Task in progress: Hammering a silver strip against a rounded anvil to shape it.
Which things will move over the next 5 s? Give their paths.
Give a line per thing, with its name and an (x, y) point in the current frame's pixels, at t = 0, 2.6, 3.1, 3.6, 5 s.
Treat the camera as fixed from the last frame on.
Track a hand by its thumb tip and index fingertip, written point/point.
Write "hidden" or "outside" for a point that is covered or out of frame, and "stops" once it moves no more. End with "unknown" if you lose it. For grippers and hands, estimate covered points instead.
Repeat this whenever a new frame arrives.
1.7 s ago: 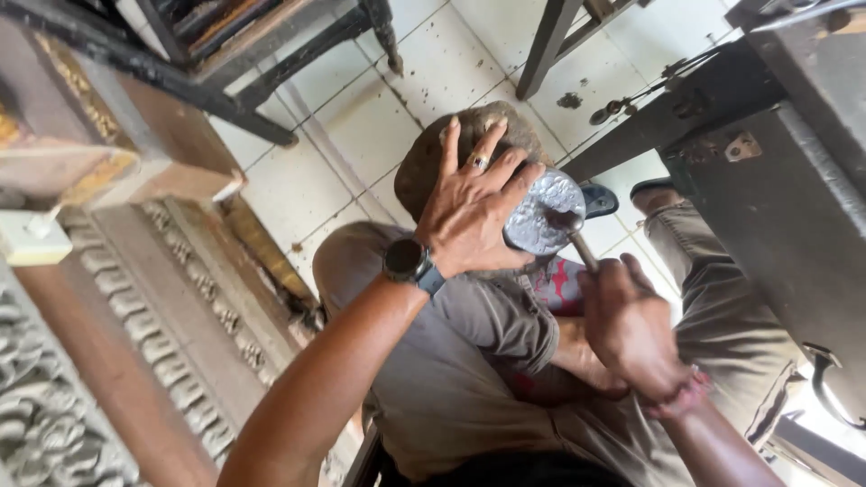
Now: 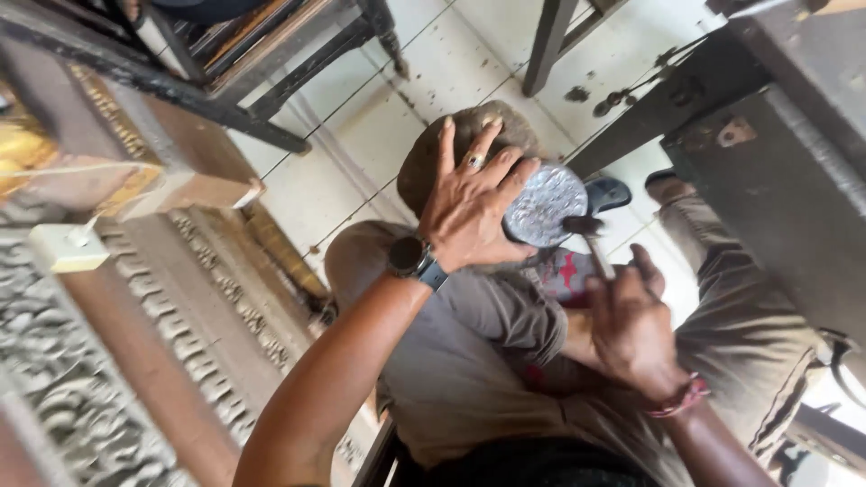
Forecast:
small hammer with wooden handle: (597, 252) (720, 264) outside (749, 374) (640, 252)
round textured silver metal block: (545, 206) (554, 193) (552, 210) (551, 201) (566, 201)
left hand: (531, 252)/(533, 156) (533, 247)/(586, 155) (537, 249)/(578, 155) (529, 243)/(575, 152) (571, 241)/(585, 154)
right hand: (592, 281)/(614, 269) (667, 336)/(658, 276) (784, 317)/(815, 332) (688, 344)/(674, 339) (629, 265)/(631, 276)

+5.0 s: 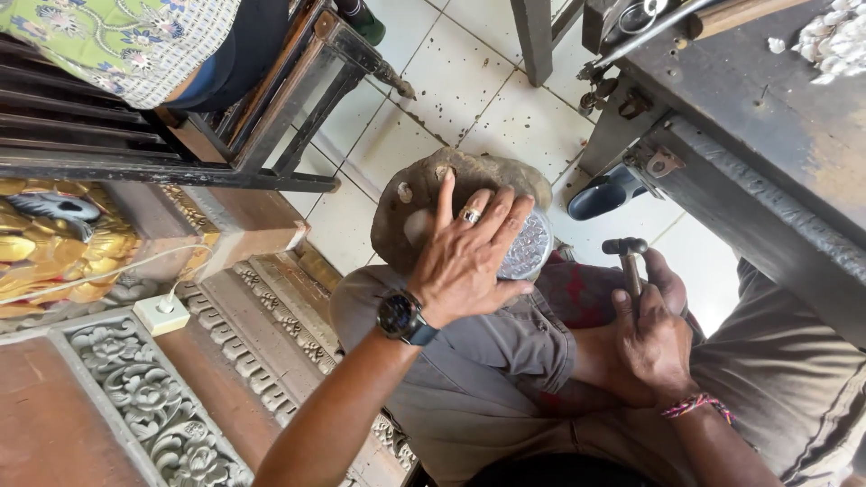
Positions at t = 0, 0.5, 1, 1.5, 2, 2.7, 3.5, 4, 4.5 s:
small hammer with wooden handle: (631, 271) (626, 273) (625, 276) (619, 280) (619, 276) (623, 272) (642, 318) (675, 351) (558, 273)
round textured silver metal block: (518, 245) (513, 245) (500, 266) (491, 255) (495, 244) (494, 244) (495, 245) (492, 242) (499, 239)
left hand: (532, 283)/(528, 196) (553, 281)/(530, 193) (511, 307)/(534, 232) (501, 258)/(488, 197) (499, 235)/(479, 173) (492, 239)/(481, 174) (490, 229)/(479, 168) (483, 227)/(484, 191) (487, 224)/(487, 185)
right hand: (617, 289)/(628, 296) (607, 287)/(620, 290) (613, 296)/(626, 303) (606, 295)/(620, 301) (597, 293)/(614, 299) (613, 294)/(634, 257) (614, 339)/(623, 331) (623, 318)/(631, 319) (578, 313)/(583, 304)

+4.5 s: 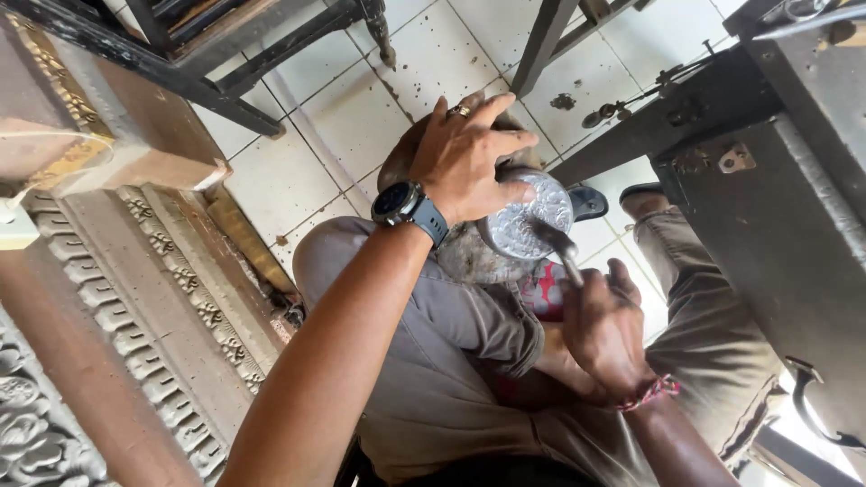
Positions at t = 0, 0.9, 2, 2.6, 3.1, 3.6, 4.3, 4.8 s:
small hammer with wooden handle: (567, 262) (573, 271) (632, 294) (627, 300) (594, 285) (591, 253) (676, 356) (572, 244)
round textured silver metal block: (528, 215) (528, 228) (535, 229) (526, 241) stops
left hand: (519, 197)/(532, 157) (534, 198)/(530, 142) (520, 289)/(570, 185) (518, 300)/(559, 195) (516, 294)/(548, 188) (518, 293)/(550, 185) (513, 291)/(537, 192) (514, 290)/(536, 194)
right hand: (583, 303)/(584, 297) (569, 293)/(588, 283) (622, 328)/(633, 312) (620, 325)/(635, 305) (635, 320)/(622, 289) (597, 289)/(615, 296) (625, 378)/(634, 339) (571, 282)/(595, 278)

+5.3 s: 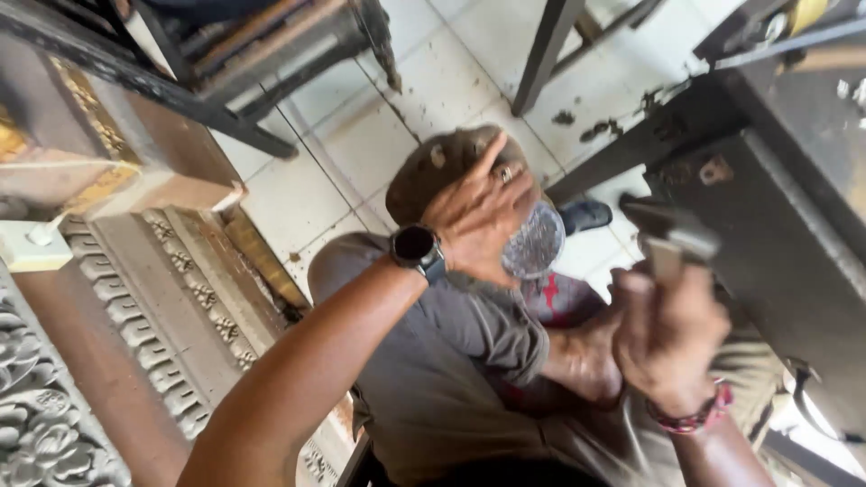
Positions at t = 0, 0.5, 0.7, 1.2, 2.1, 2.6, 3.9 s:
small hammer with wooden handle: (666, 254) (758, 390) (591, 263) (737, 339) (545, 284) (571, 274) (609, 230)
round textured silver metal block: (529, 239) (525, 249) (523, 261) (522, 259) (524, 257) stops
left hand: (514, 300)/(529, 203) (516, 306)/(535, 196) (516, 305)/(523, 203) (514, 300)/(526, 204) (503, 248)/(527, 202) (518, 307)/(532, 199) (505, 261)/(500, 197)
right hand: (614, 298)/(637, 289) (656, 328)/(644, 351) (591, 286)/(616, 278) (640, 289)/(632, 285) (559, 335)/(567, 325) (572, 310)/(590, 302) (555, 252)/(578, 267)

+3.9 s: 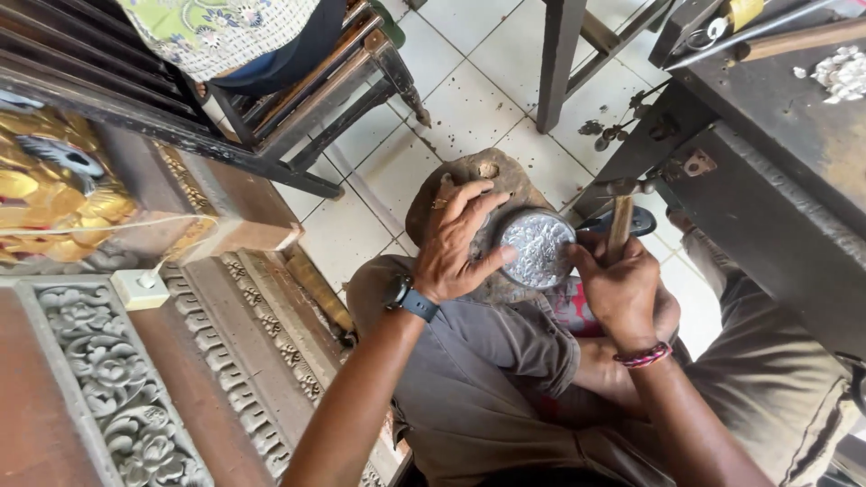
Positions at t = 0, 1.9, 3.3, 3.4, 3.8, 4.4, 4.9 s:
small hammer with wooden handle: (620, 222) (697, 352) (573, 286) (713, 323) (680, 290) (556, 275) (596, 299)
round textured silver metal block: (536, 249) (530, 238) (521, 246) (521, 238) (524, 237) (531, 235) (534, 239)
left hand: (513, 257)/(506, 200) (530, 278)/(530, 191) (530, 279)/(524, 190) (528, 281)/(523, 193) (524, 278)/(524, 196) (529, 281)/(528, 197) (535, 284)/(532, 197)
right hand: (569, 247)/(592, 260) (625, 331)/(620, 333) (586, 307)/(608, 305) (626, 351)/(648, 378) (603, 309)/(631, 303) (560, 307)/(579, 299) (586, 329)/(607, 319)

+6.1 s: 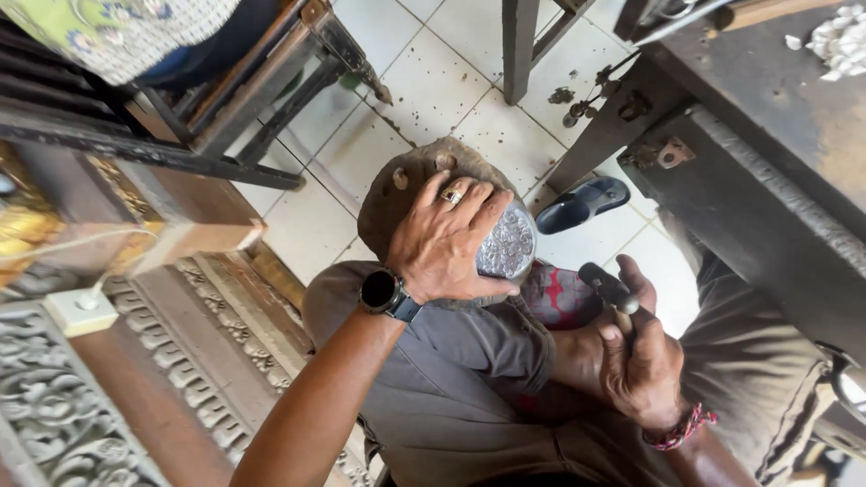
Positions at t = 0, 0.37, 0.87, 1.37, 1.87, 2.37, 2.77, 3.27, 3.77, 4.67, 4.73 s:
small hammer with wooden handle: (618, 308) (656, 335) (739, 392) (552, 257) (593, 255) (736, 336) (702, 350) (615, 321) (656, 297) (647, 283) (645, 280)
left hand: (516, 297)/(507, 194) (516, 291)/(505, 191) (515, 293)/(503, 193) (514, 296)/(504, 195) (515, 291)/(504, 196) (514, 295)/(503, 196) (516, 302)/(506, 200) (511, 293)/(509, 202) (518, 299)/(525, 203) outside outside
right hand: (608, 328)/(624, 291) (638, 345)/(646, 334) (627, 343)/(671, 346) (562, 286)/(571, 261) (582, 292)/(598, 276) (646, 321)/(634, 319) (604, 313)/(607, 304) (592, 326)/(608, 300) (649, 307)/(653, 282) (641, 305)/(652, 269) (641, 306)/(646, 273)

